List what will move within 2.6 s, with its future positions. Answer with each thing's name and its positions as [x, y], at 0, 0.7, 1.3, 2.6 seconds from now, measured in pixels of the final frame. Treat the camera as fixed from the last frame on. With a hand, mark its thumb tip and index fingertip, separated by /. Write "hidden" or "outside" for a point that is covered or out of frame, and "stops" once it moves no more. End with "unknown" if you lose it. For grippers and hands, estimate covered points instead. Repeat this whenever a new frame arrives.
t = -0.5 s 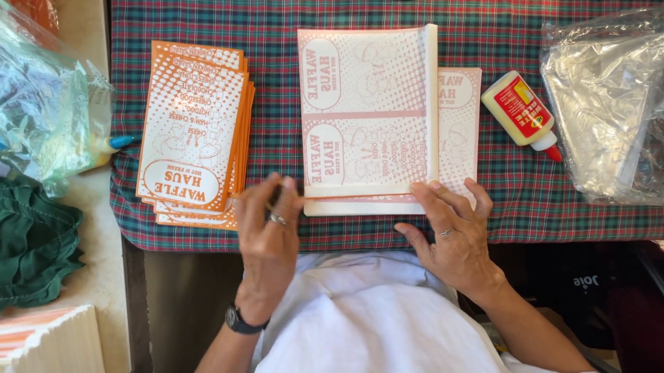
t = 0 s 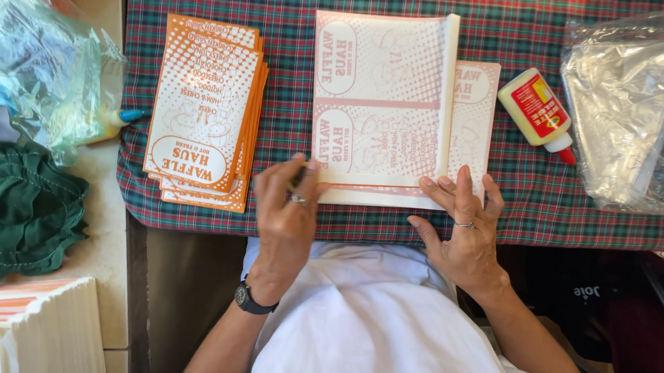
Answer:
printed Waffle Haus paper sheet with folded edges: [384, 102] [384, 102] [384, 102] [389, 116]
small yellow and dark creasing tool: [298, 177] [387, 189] [410, 192] [496, 176]
left hand: [326, 181]/[315, 161] [416, 197]/[410, 183] [420, 194]/[420, 179] [399, 211]/[390, 189]
right hand: [407, 215]/[464, 169] [408, 210]/[451, 164] [403, 223]/[419, 175] [475, 180]/[492, 166]

